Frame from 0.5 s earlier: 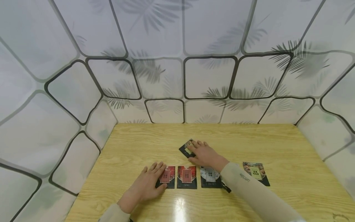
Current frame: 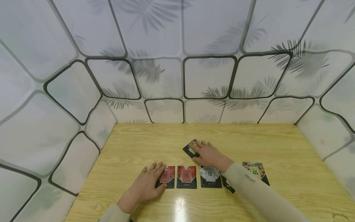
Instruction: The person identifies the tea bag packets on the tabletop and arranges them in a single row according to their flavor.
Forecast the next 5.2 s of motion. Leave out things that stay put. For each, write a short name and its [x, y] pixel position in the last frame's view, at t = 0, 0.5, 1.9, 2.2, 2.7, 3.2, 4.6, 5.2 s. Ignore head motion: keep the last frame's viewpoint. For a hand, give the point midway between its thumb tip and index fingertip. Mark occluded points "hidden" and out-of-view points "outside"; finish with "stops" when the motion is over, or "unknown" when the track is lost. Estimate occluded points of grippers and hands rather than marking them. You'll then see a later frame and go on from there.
black and yellow-green tea bag packet: [193, 149] hidden [208, 149] [211, 149] [217, 149] [223, 149] [235, 148] [240, 149]

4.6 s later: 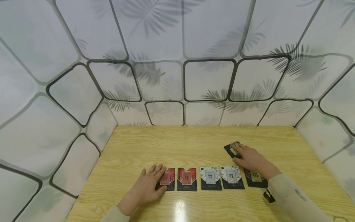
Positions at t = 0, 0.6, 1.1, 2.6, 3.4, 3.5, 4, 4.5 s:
black and yellow-green tea bag packet: [235, 150] [240, 151] [248, 152] [264, 154] [269, 156] [270, 157] [274, 161] [275, 164]
right hand: [232, 154] [237, 154] [245, 154] [262, 155] [264, 156] [265, 157] [265, 160] [267, 163]

